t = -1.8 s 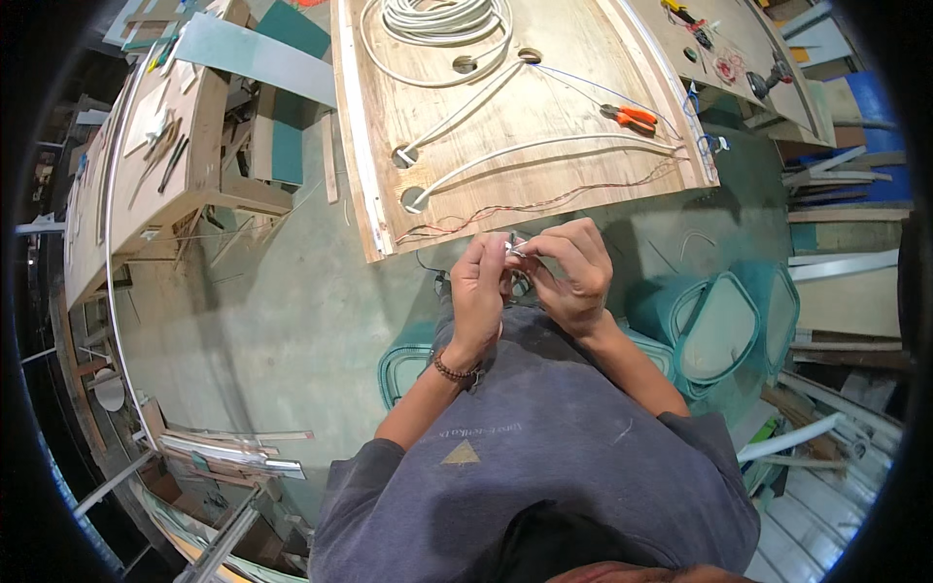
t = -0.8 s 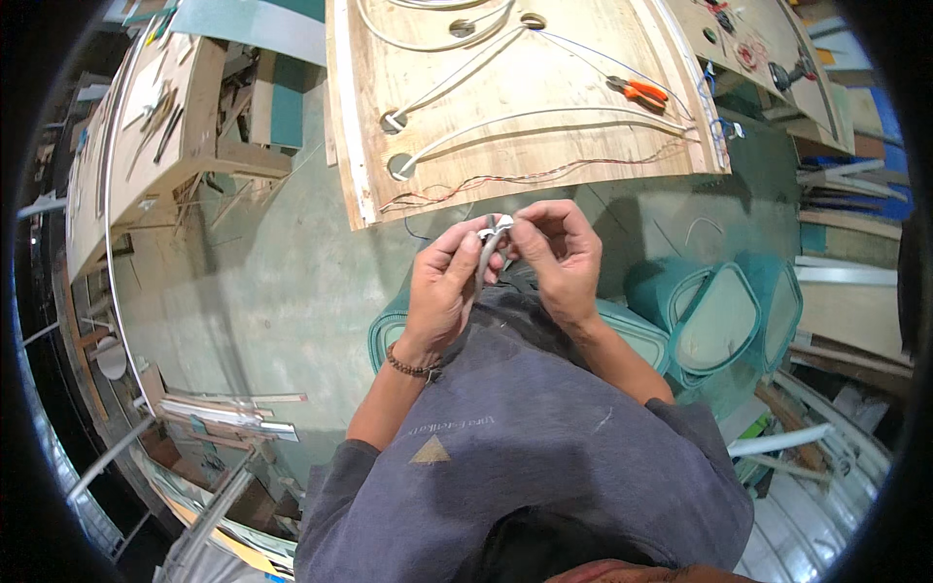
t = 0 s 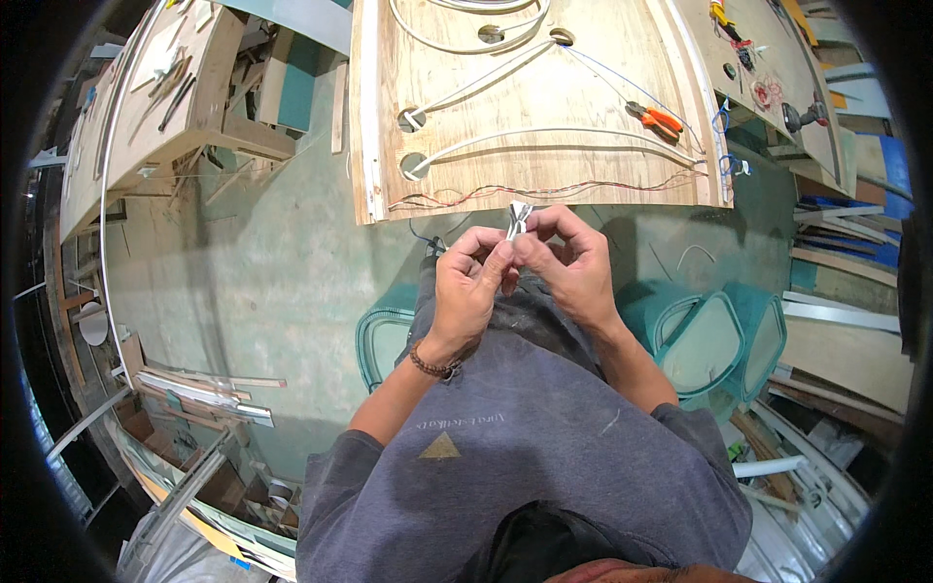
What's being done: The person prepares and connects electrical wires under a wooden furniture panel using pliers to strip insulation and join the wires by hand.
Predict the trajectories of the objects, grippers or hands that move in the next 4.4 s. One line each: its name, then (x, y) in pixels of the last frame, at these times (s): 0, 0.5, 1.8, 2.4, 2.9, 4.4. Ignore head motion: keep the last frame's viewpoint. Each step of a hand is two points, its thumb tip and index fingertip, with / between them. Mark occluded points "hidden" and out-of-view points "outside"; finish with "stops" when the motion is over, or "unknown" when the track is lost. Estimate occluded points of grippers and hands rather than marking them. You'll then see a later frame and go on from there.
white cable sheath: (516, 224) (521, 214) (506, 227) (501, 251) (427, 253) (410, 300)
thin black wire: (520, 216) (524, 207) (510, 240) (504, 263) (445, 284) (576, 374)
left hand: (507, 247)/(514, 245) (513, 234)/(516, 240) (498, 221)/(508, 239) (489, 214)/(517, 221) (411, 209)/(434, 227) (263, 343)/(264, 344)
right hand: (525, 233)/(521, 232) (532, 219)/(531, 219) (522, 217)/(522, 199) (519, 248)/(511, 231) (469, 331)/(465, 321) (862, 213)/(856, 245)

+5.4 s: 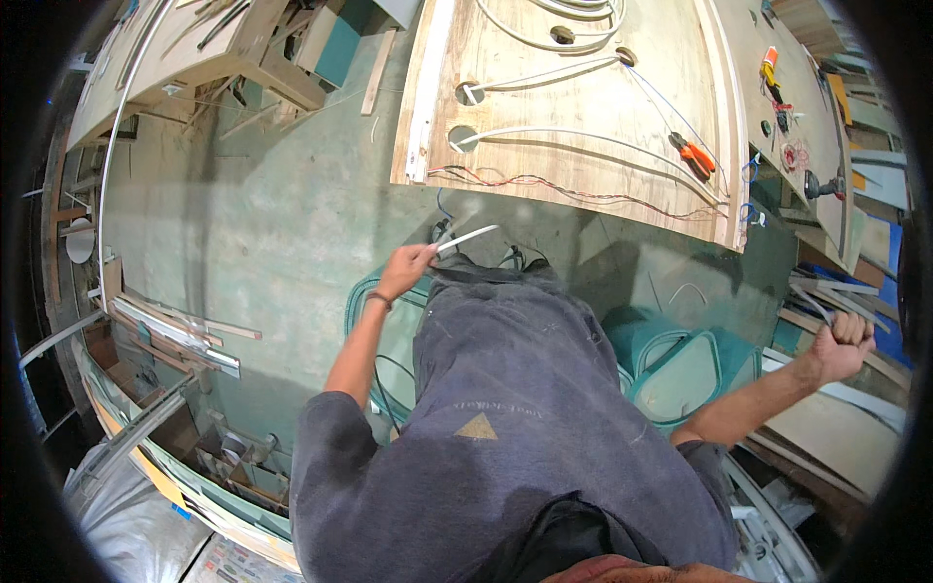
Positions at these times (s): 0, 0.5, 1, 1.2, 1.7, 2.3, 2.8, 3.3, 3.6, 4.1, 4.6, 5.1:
white cable sheath: (455, 240) (454, 254) (432, 287) (386, 277) (184, 375) (251, 209) (372, 165) stops
thin black wire: (816, 306) (560, 181) (509, 319) (573, 291) (856, 312) (827, 206) (617, 193) outside (470, 79) (497, 156) (511, 161) (486, 114)
left hand: (434, 247)/(433, 261) (448, 257)/(430, 279) (333, 250)/(337, 273) (259, 275)/(262, 286) (185, 313)/(188, 332) (235, 233)/(224, 231) (571, 200)/(559, 76) outside (258, 49)/(261, 70) (272, 168)/(244, 179) (226, 149)/(222, 150) (275, 129)/(260, 134)
right hand: (872, 334)/(865, 332) (518, 287)/(514, 257) (573, 336)/(561, 326) (697, 298)/(685, 288) (860, 347)/(867, 330) (835, 232)/(831, 238) (789, 278)/(780, 279) (685, 204)/(665, 223) (703, 204)/(703, 227) (788, 229)/(790, 243) (813, 268)/(815, 267) (828, 283)/(827, 278)

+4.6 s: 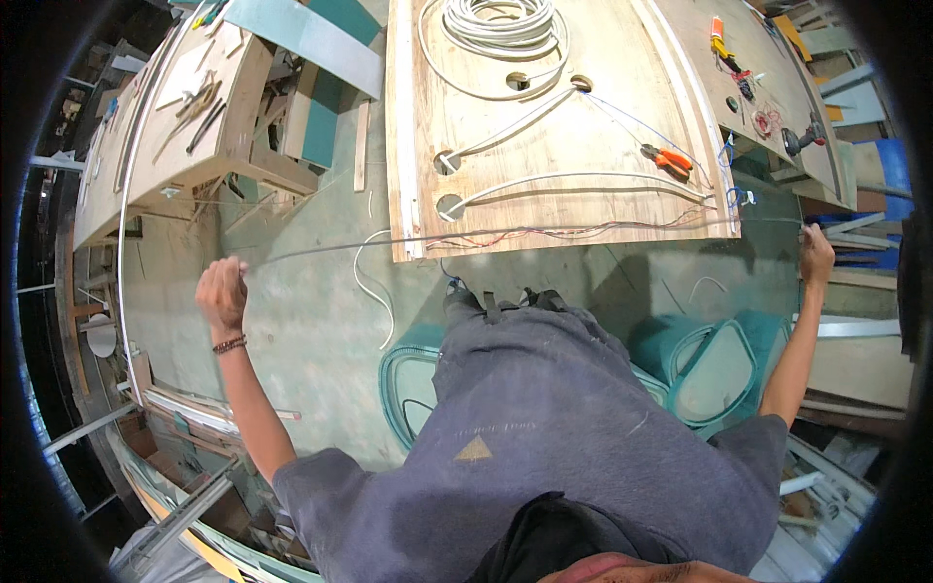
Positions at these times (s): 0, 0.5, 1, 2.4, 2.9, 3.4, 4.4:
thin black wire: (488, 232) (459, 189) (479, 180) (589, 106) (626, 135) (599, 257) (535, 64)
left hand: (236, 261)/(233, 262) (277, 233)/(264, 239) (292, 179)/(280, 183) (446, 139)/(449, 137) (466, 151)/(469, 153) (460, 120)/(466, 120) (391, 99)/(395, 98)
right hand: (805, 229)/(807, 226) (822, 238)/(821, 233) (836, 288)/(837, 285) (488, 196)/(479, 195) (474, 225)/(472, 221) (530, 259)/(531, 248) (522, 235)/(513, 222)

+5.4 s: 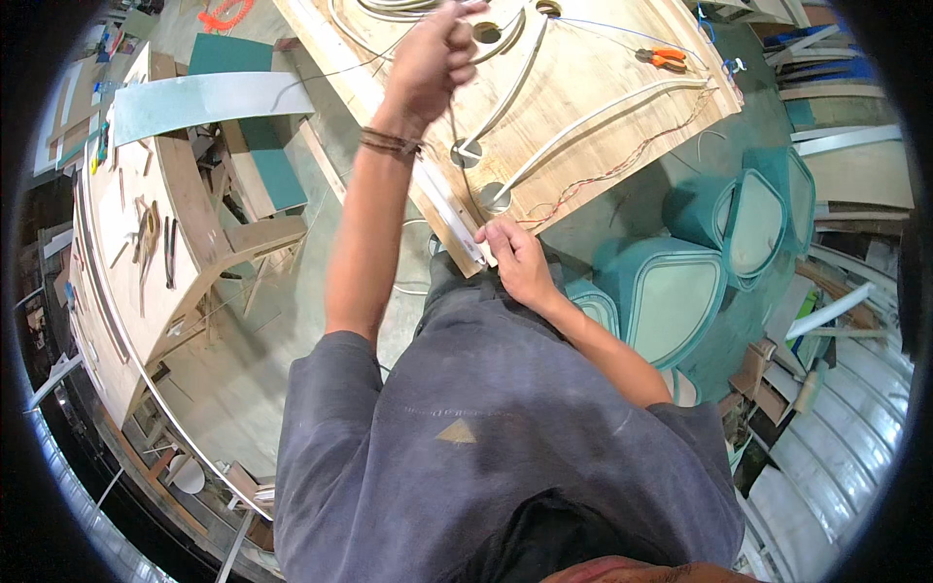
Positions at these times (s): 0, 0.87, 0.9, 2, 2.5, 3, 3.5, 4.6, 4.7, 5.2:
thin black wire: (455, 131) (389, 187) (386, 190) (389, 270) (405, 316) (388, 425) (369, 462) (349, 312) (344, 300) (364, 289)
orange-handled pliers: (662, 58) (662, 58) (662, 58) (662, 58) (662, 58) (662, 58) (650, 60) (617, 63) (605, 90) (378, 290)
left hand: (454, 11)/(483, 13) (208, 105)/(218, 86) (202, 120)/(211, 101) (222, 286)/(224, 278) (207, 363)/(204, 356) (222, 432)/(214, 417) (211, 476)/(209, 448) (296, 277)/(302, 263) (303, 262)/(313, 252) (363, 298)/(371, 292)
right hand: (492, 226)/(483, 240) (541, 265)/(538, 256) (538, 265)/(535, 256) (581, 246)/(578, 245) (590, 245)/(586, 245) (621, 175)/(615, 174) (658, 69)/(655, 46) (614, 57)/(604, 43) (600, 77)/(589, 65) (355, 249)/(358, 236)

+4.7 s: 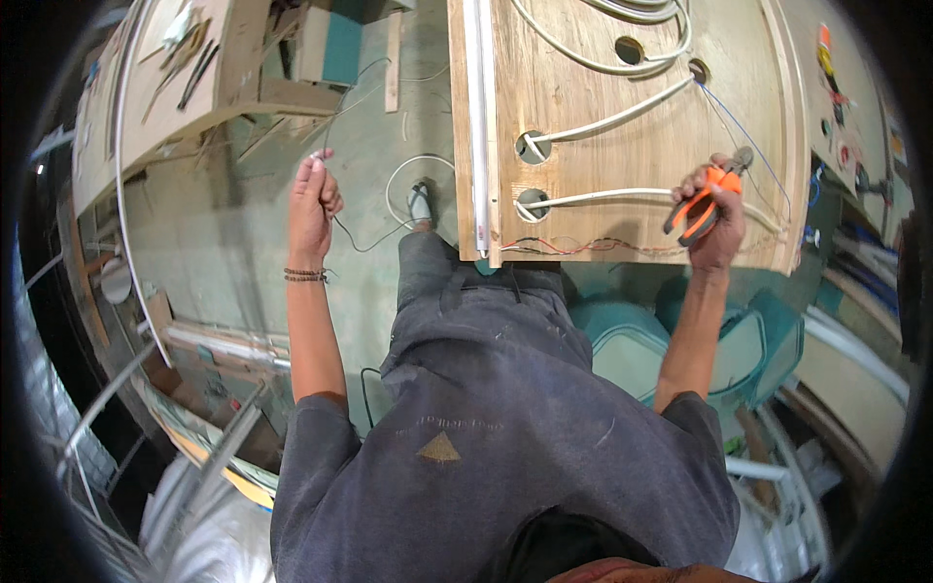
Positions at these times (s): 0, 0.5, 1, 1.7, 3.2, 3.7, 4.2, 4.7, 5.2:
thin black wire: (338, 222) (365, 231) (418, 258) (358, 196) (588, 326) (595, 331) (341, 137) (418, 156) (485, 210)
orange-handled pliers: (709, 195) (376, 248) (460, 375) (520, 389) (505, 439) (541, 445) (395, 313) (441, 348) (459, 349)
left hand: (318, 162)/(334, 156) (358, 234)/(370, 231) (406, 219)/(395, 213) (368, 170)/(358, 164) (537, 102)/(545, 99) (479, 163)/(507, 132) (376, 112)/(398, 99) (433, 140)/(457, 97) (438, 135)/(457, 94)
right hand: (714, 183)/(711, 162) (379, 196)/(389, 178) (511, 382)/(524, 358) (573, 408)/(591, 389) (548, 431)/(551, 406) (543, 410)/(540, 411) (364, 287)/(392, 292) (430, 307)/(430, 310) (504, 313)/(483, 307)

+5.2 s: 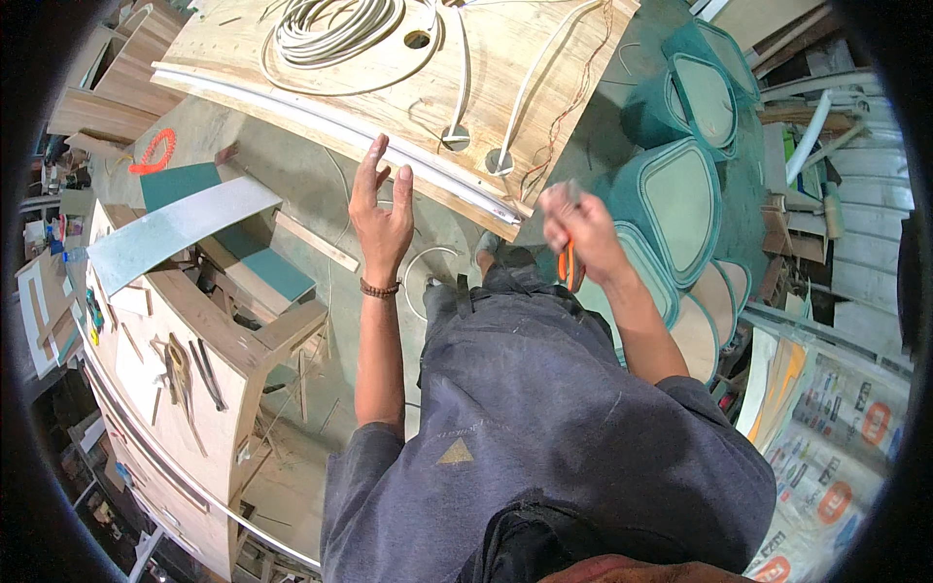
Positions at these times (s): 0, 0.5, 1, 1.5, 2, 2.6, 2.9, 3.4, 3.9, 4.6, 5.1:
thin black wire: (474, 163) (492, 41) (476, 53) (505, 55) (458, 69) (448, 181) (451, 187) (514, 164) (540, 165) (530, 171) (520, 174)
orange-handled pliers: (569, 245) (572, 177) (535, 194) (537, 182) (549, 240) (497, 226) (472, 205) (479, 227) (517, 238) (505, 262) (483, 253)
left hand: (402, 168)/(383, 142) (442, 213)/(427, 202) (456, 224)/(448, 209) (478, 221)/(478, 207) (479, 215)/(478, 201) (452, 191)/(461, 178) (455, 189)/(465, 184) (423, 188)/(432, 176) (420, 159)/(429, 148) (436, 181)/(446, 180) (480, 201)/(490, 208)
right hand: (555, 188)/(545, 210) (575, 130)/(561, 146) (524, 153)/(511, 173) (522, 153)/(518, 170) (568, 213)/(564, 207) (485, 212)/(486, 205) (472, 194)/(468, 183) (473, 225)/(475, 222) (511, 230)/(513, 229) (499, 255)/(498, 255) (473, 249)/(473, 250)

